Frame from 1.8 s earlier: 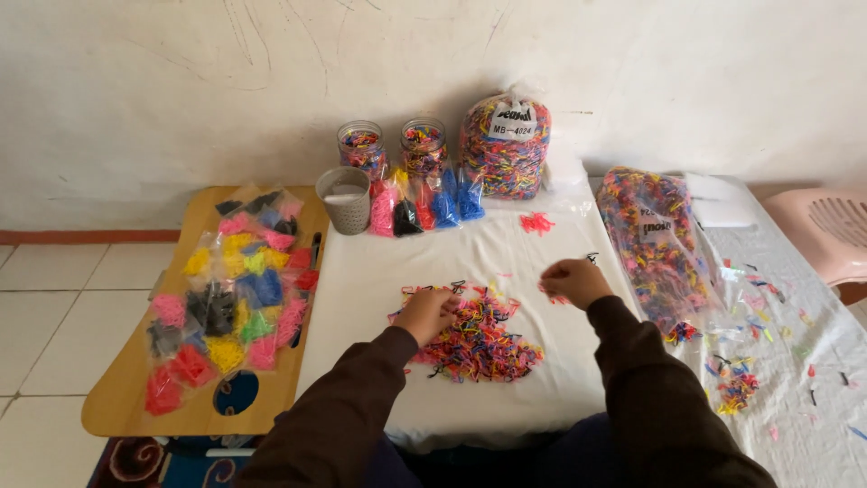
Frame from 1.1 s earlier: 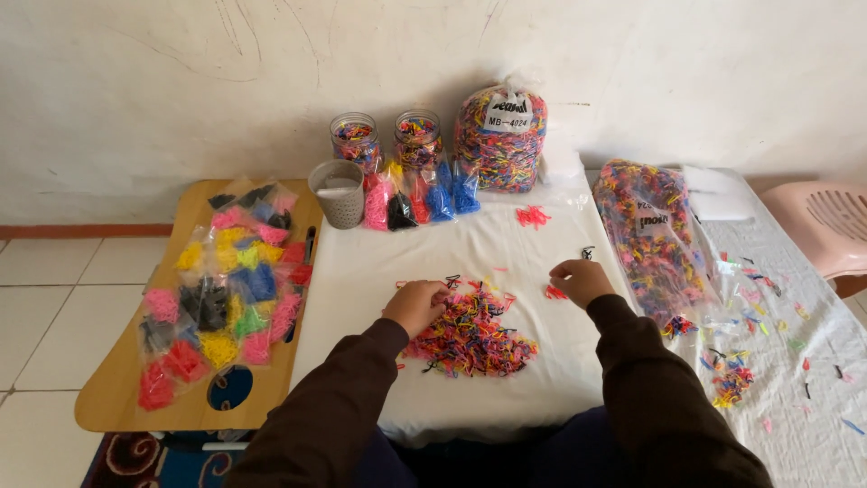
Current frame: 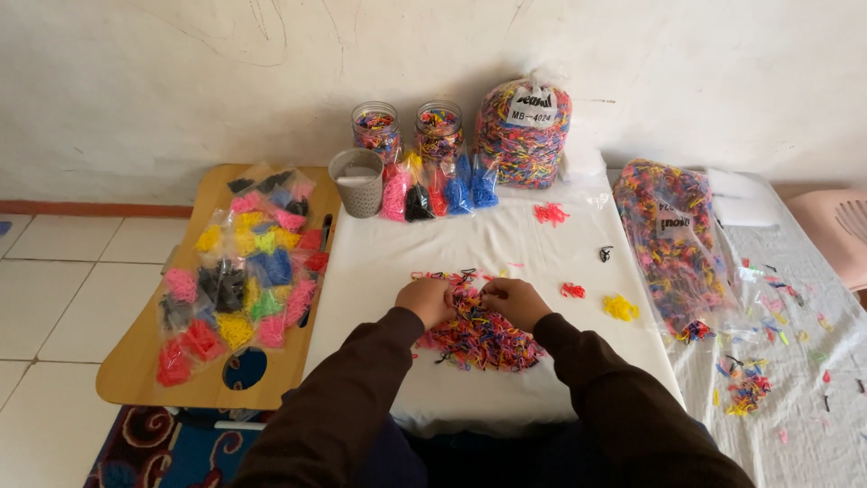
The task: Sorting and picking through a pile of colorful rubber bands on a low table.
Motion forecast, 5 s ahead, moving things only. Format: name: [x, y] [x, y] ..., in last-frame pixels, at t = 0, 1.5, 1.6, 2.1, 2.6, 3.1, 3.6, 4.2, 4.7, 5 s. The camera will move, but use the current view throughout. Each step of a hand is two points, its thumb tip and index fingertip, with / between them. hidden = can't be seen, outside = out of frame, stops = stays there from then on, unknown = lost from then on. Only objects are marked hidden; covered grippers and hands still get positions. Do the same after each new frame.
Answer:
left hand: [452, 314]/[446, 309] [435, 327]/[430, 324] [443, 318]/[439, 320] [465, 279]/[463, 277] [466, 275]/[466, 274] [470, 271]/[472, 274] [476, 280]/[473, 276] [477, 274]/[476, 271] [470, 273]/[481, 264] [472, 276]/[480, 263]
right hand: [483, 303]/[483, 298] [486, 297]/[486, 292] [486, 294]/[487, 287] [487, 286]/[488, 279] [487, 282]/[486, 275] [489, 280]/[487, 271] [485, 282]/[486, 268] [475, 293]/[481, 260] [491, 279]/[491, 269] [481, 289]/[482, 278]

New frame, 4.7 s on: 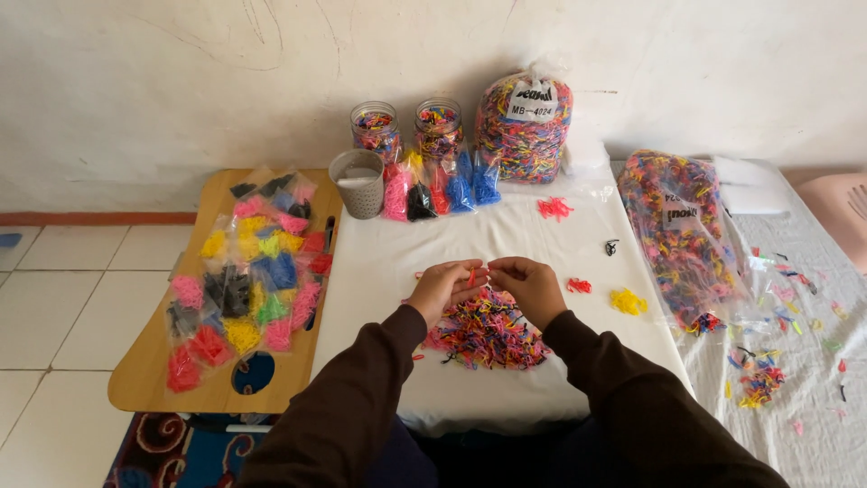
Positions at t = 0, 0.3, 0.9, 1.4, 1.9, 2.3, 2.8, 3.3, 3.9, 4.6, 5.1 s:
red rubber band: [482, 274] [478, 276] [484, 270] [492, 272] [492, 268] [494, 272] [493, 273] [493, 275] [580, 279] hidden hidden
left hand: [469, 271]/[480, 262] [472, 275]/[480, 260] [480, 272]/[484, 255] [484, 273]/[489, 256] [482, 273]/[490, 255] [477, 270]/[481, 257] [486, 277]/[481, 261] [474, 281]/[476, 267] [457, 292]/[462, 287] [461, 297]/[460, 275] [449, 311]/[449, 277]
right hand: [491, 277]/[491, 267] [481, 287]/[481, 277] [484, 284]/[486, 275] [491, 278]/[491, 274] [500, 265]/[493, 274] [501, 273]/[498, 269] [499, 275]/[498, 269] [508, 270]/[508, 263] [592, 280]/[583, 275] [538, 283]/[526, 276] [556, 285]/[554, 283]

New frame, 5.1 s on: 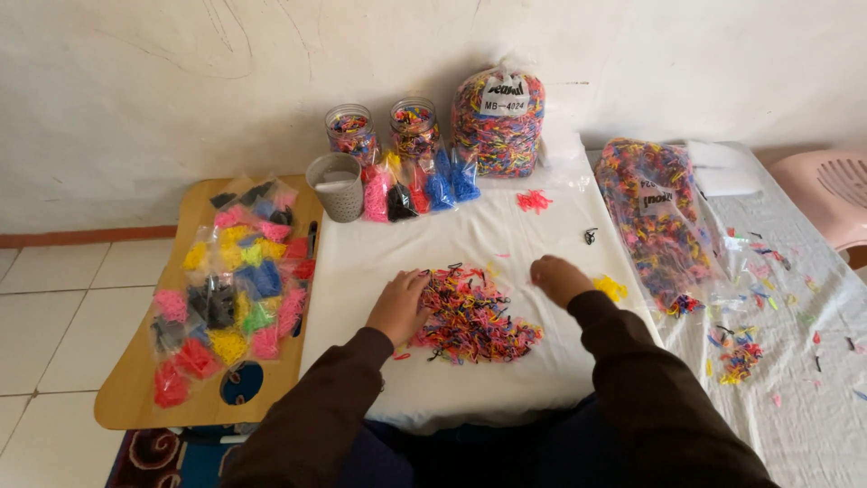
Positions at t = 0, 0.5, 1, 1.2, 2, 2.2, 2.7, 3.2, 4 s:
pile of mixed colorful rubber bands: [469, 317] [469, 317] [469, 317] [469, 317] [452, 311] stops
red rubber band: hidden hidden hidden hidden hidden [439, 324] [461, 325] [460, 313] [457, 311]
left hand: [429, 311]/[428, 278] [417, 328]/[418, 309] [386, 380]/[384, 360] [385, 374]/[386, 358] [435, 341]/[435, 335] [435, 329]/[436, 324] [463, 334]/[460, 329] [461, 322]/[462, 316] [458, 318]/[461, 317]
right hand: [535, 279]/[533, 278] [574, 269]/[570, 265] [528, 342]/[520, 321] [511, 361]/[503, 329] [487, 336]/[473, 318] [488, 332]/[476, 315] [464, 335]/[460, 319] [469, 319]/[463, 315] [464, 320]/[460, 311]

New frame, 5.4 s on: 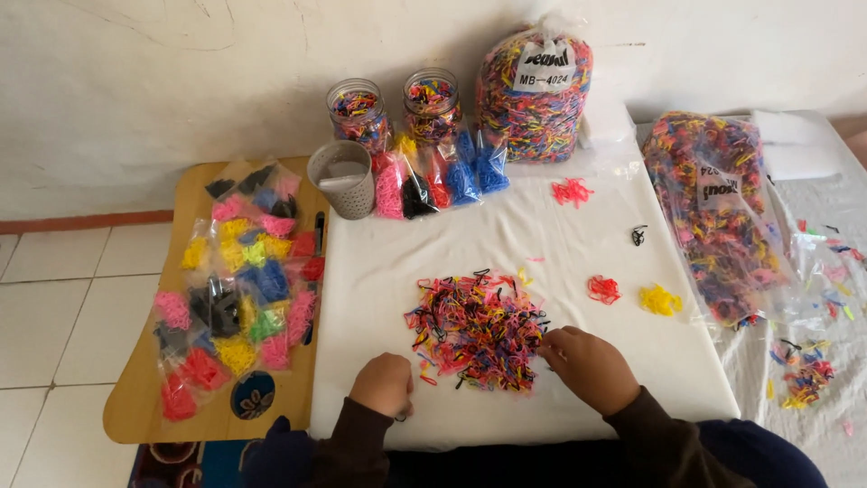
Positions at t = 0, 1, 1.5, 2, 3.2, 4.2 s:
left hand: [401, 415]/[402, 399] [428, 383]/[430, 379] [444, 353]/[454, 338] [467, 330]/[462, 326] [500, 360]/[498, 339] [480, 348]/[486, 322]
right hand: [544, 352]/[550, 351] [503, 382]/[505, 378] [502, 381]/[504, 379] [501, 377]/[500, 370] [540, 332]/[536, 321] [536, 369]/[529, 337]

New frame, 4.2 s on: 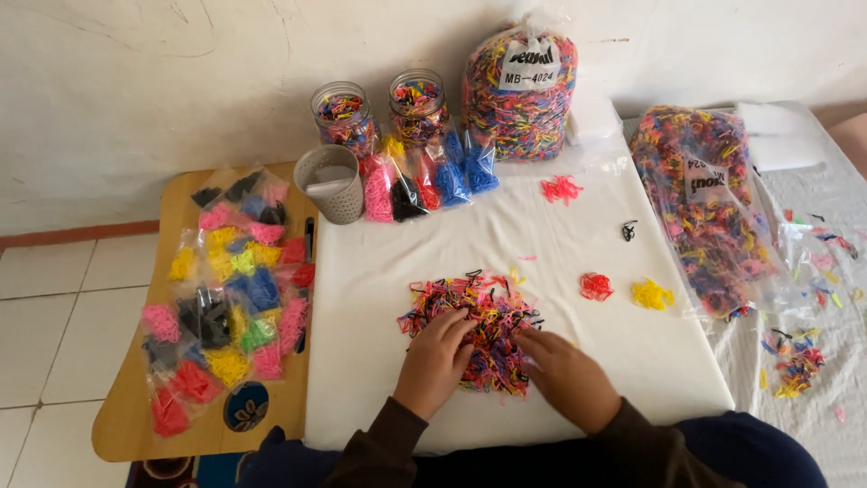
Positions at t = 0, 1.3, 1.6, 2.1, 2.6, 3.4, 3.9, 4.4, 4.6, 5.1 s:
red rubber band: hidden hidden hidden hidden hidden [500, 334] [510, 336] [598, 282] [589, 284] hidden
left hand: [468, 348]/[473, 322] [471, 367]/[468, 320] [482, 370]/[471, 319] [475, 363]/[457, 299] [488, 363]/[491, 330] [481, 359]/[497, 333] [482, 366]/[497, 325] [468, 346]/[470, 320] [468, 345]/[469, 320] [470, 349]/[473, 330]
right hand: [525, 367]/[517, 335] [499, 381]/[483, 346] [500, 384]/[484, 347] [497, 385]/[483, 346] [498, 385]/[483, 350] [496, 360]/[503, 327] [516, 345]/[514, 337] [606, 288]/[604, 284] [598, 293]/[598, 271] [544, 347]/[550, 348]

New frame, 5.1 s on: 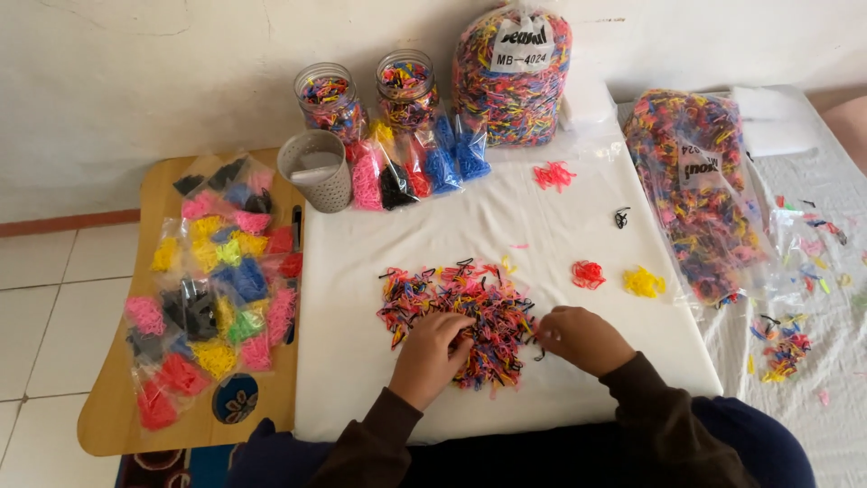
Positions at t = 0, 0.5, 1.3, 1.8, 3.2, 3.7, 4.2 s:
red rubber band: [536, 333] [542, 316] [532, 313] [587, 277] hidden hidden hidden
left hand: [469, 341]/[472, 323] [470, 346]/[475, 323] [470, 348]/[475, 326] [472, 348]/[475, 329] [473, 352]/[478, 332] [487, 352]/[487, 330] [484, 353]/[487, 333]
right hand: [543, 339]/[548, 340] [550, 327]/[549, 321] [535, 319]/[536, 321] [591, 281]/[593, 278] [555, 347]/[554, 347] [523, 333]/[519, 335] [550, 330]/[555, 316]

